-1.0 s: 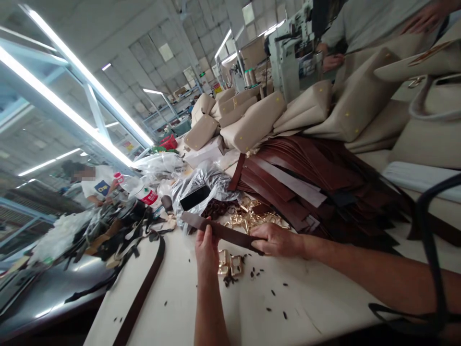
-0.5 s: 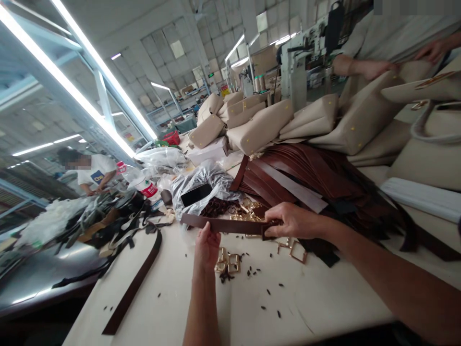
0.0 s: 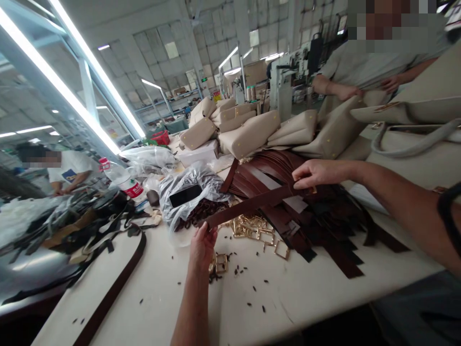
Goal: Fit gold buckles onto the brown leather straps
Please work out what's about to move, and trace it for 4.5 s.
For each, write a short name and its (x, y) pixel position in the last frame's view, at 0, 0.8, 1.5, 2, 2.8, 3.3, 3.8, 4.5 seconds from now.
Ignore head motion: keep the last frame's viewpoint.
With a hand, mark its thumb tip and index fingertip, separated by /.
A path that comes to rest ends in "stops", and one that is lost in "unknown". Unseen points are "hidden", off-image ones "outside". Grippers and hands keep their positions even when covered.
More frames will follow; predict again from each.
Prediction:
brown leather strap: (259, 202) (261, 205) (265, 206) (266, 205) (267, 205) (268, 205) stops
gold buckle: (310, 188) (294, 185) (294, 185) (294, 185) (294, 185) (294, 185) (293, 188) (289, 193)
left hand: (208, 223)/(207, 222) (217, 225)/(215, 225) (197, 224)/(200, 223) (214, 226)/(208, 224) (217, 226)/(214, 223) (218, 227)/(215, 229) (213, 226)/(210, 229) (217, 223)/(215, 220)
right hand: (292, 189)/(304, 190) (217, 232)/(213, 223) (221, 230)/(220, 228) (223, 224)/(223, 224) (222, 225)/(222, 226) (219, 238)/(216, 220) (228, 231)/(227, 221) (236, 226)/(233, 216)

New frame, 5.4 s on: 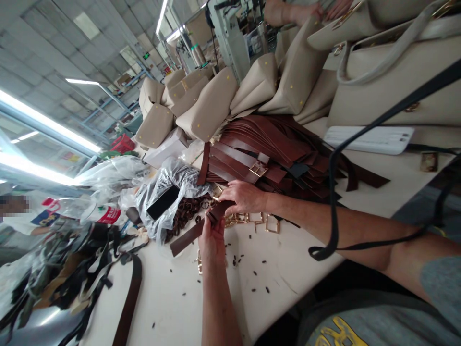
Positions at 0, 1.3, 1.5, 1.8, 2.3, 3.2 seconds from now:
brown leather strap: (230, 201) (229, 202) (228, 204) (228, 206) (228, 208) (226, 210)
gold buckle: (258, 169) (259, 172) (255, 181) (252, 182) (255, 183) (257, 185)
left hand: (207, 215)/(209, 210) (210, 214)/(211, 215) (216, 213)/(217, 211) (210, 217)/(211, 215) (210, 216)/(213, 213) (217, 213)/(215, 208)

